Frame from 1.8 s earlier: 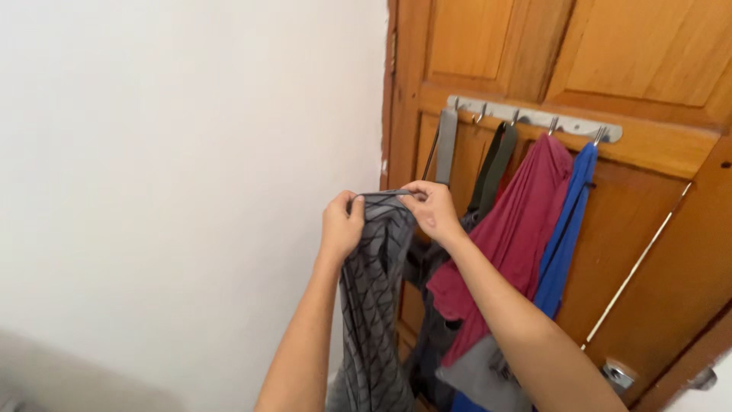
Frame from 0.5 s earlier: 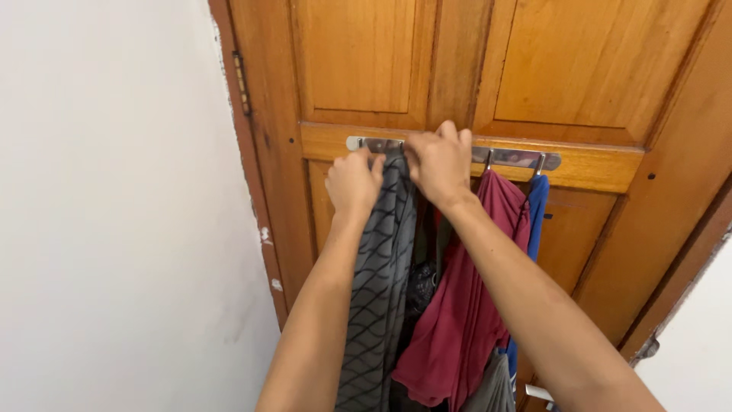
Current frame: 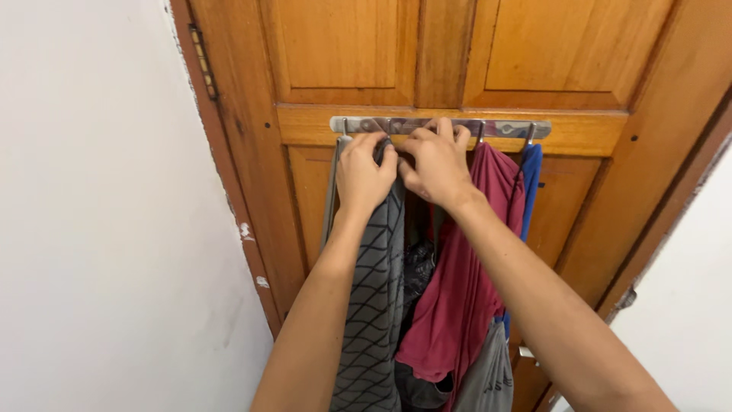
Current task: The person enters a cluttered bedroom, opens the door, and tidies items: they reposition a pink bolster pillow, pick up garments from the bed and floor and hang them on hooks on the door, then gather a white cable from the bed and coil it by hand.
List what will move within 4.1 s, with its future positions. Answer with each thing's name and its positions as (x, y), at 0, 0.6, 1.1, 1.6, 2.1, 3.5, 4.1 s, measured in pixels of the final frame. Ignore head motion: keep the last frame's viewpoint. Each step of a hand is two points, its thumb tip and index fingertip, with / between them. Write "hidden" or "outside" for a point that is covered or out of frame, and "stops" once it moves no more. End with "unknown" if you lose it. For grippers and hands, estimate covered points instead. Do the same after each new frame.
gray patterned garment: (373, 286) (444, 273) (444, 273) hidden hidden hidden hidden
left hand: (389, 145)/(383, 132) (479, 167)/(477, 142) outside outside unknown
right hand: (400, 163)/(400, 151) (486, 176)/(489, 162) outside unknown

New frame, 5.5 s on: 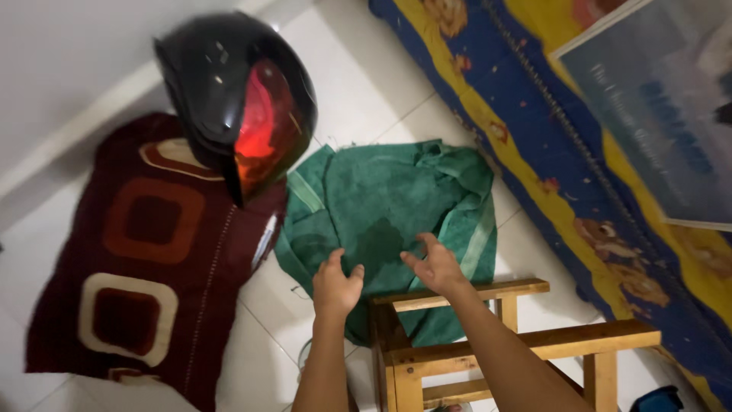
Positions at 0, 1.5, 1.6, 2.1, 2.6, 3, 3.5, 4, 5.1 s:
green towel: (387, 223) (389, 194) (387, 192) (376, 228) (545, 179) hidden hidden hidden hidden
left hand: (360, 266)/(340, 249) (411, 235)/(409, 245) (410, 232)/(402, 242) (438, 300)/(410, 291) unknown
right hand: (404, 255)/(422, 236) (427, 227)/(422, 220) (427, 224)/(424, 216) (455, 259)/(443, 246) unknown

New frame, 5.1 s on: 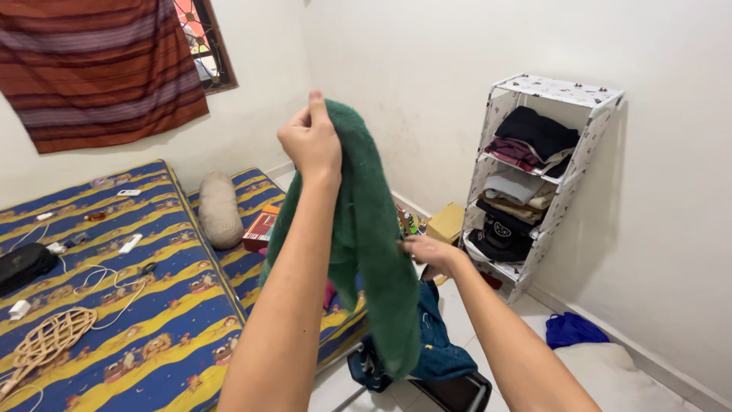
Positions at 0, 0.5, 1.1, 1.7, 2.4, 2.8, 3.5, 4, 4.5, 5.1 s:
green towel: (360, 235) (383, 205) (460, 227) (682, 166) outside outside outside outside outside outside
left hand: (315, 91)/(332, 121) (341, 56)/(351, 92) (470, 128)/(481, 118) (671, 100)/(645, 107) outside outside outside outside outside outside
right hand: (399, 244)/(398, 246) (421, 208)/(424, 209) (506, 98)/(499, 110) outside outside outside outside outside outside outside

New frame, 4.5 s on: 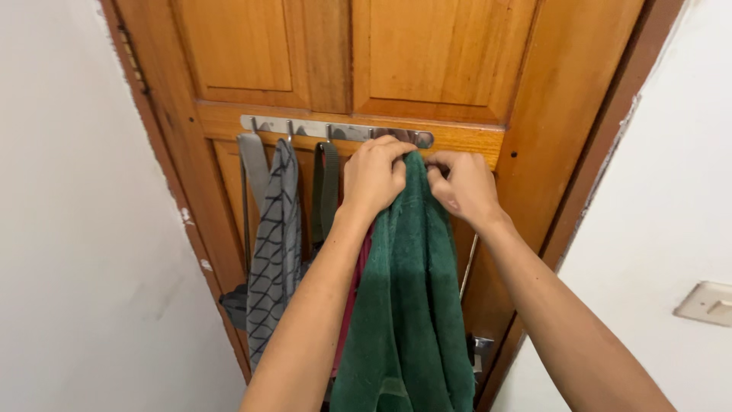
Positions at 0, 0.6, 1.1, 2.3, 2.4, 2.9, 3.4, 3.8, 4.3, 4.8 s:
green towel: (409, 292) (517, 316) (702, 406) outside outside outside outside hidden hidden hidden
left hand: (399, 158)/(413, 147) (534, 181)/(554, 154) (696, 279)/outside outside outside outside outside unknown
right hand: (435, 170)/(426, 163) (555, 171)/(564, 164) outside outside outside outside outside unknown

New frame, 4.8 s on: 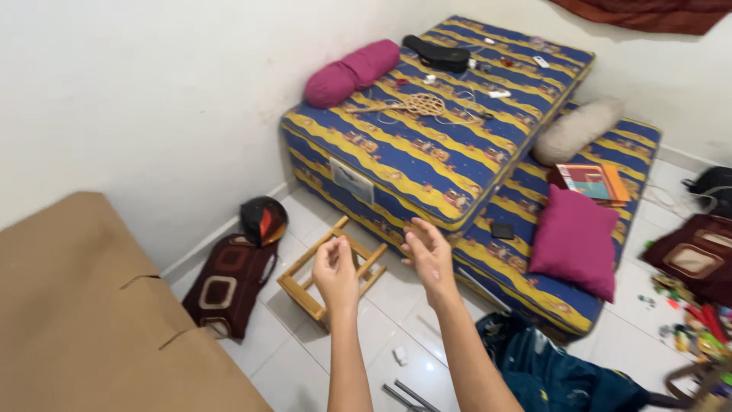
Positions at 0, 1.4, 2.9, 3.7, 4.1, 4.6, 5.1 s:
left hand: (346, 240)/(348, 240) (309, 148)/(308, 147) (268, 111)/(266, 109) (316, 110)/(314, 111) (355, 110)/(354, 112) (389, 93)/(389, 95) (401, 101)/(399, 104)
right hand: (411, 234)/(414, 221) (343, 134)/(346, 131) (292, 102)/(294, 103) (342, 103)/(344, 105) (394, 107)/(396, 109) (427, 106)/(427, 108) (421, 107)/(423, 108)

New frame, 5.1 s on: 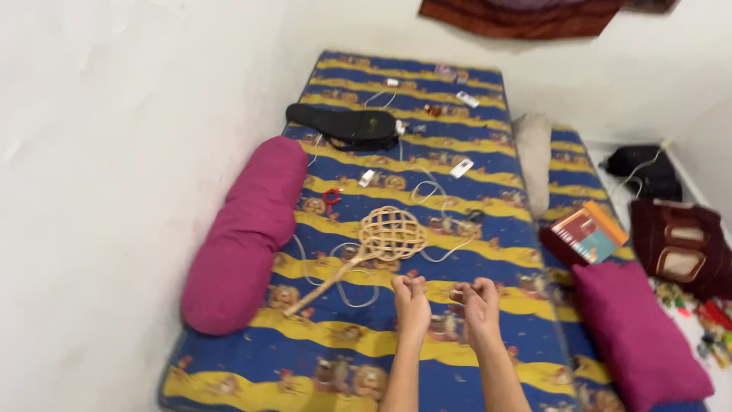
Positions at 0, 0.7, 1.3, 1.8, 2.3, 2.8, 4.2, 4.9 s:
rattan carpet beater: (368, 252) (388, 262) (397, 266) (431, 181) (504, 196) (563, 130) (531, 143) (531, 143)
long white cable: (440, 254) (440, 254) (440, 254) (440, 254) (440, 254) (440, 254) (471, 261) (500, 227)
left hand: (415, 281)/(412, 285) (371, 280)/(358, 280) (387, 295)/(379, 290) (446, 213)/(436, 217) (493, 235)/(483, 234) (447, 264)/(438, 260) (455, 281)/(452, 288) (475, 240)/(475, 260)
right hand: (463, 289)/(468, 289) (419, 305)/(424, 297) (424, 283)/(438, 277) (442, 248)/(426, 265) (516, 256)/(508, 267) (551, 193)/(563, 192) (476, 282)/(467, 265) (520, 209)/(522, 202)

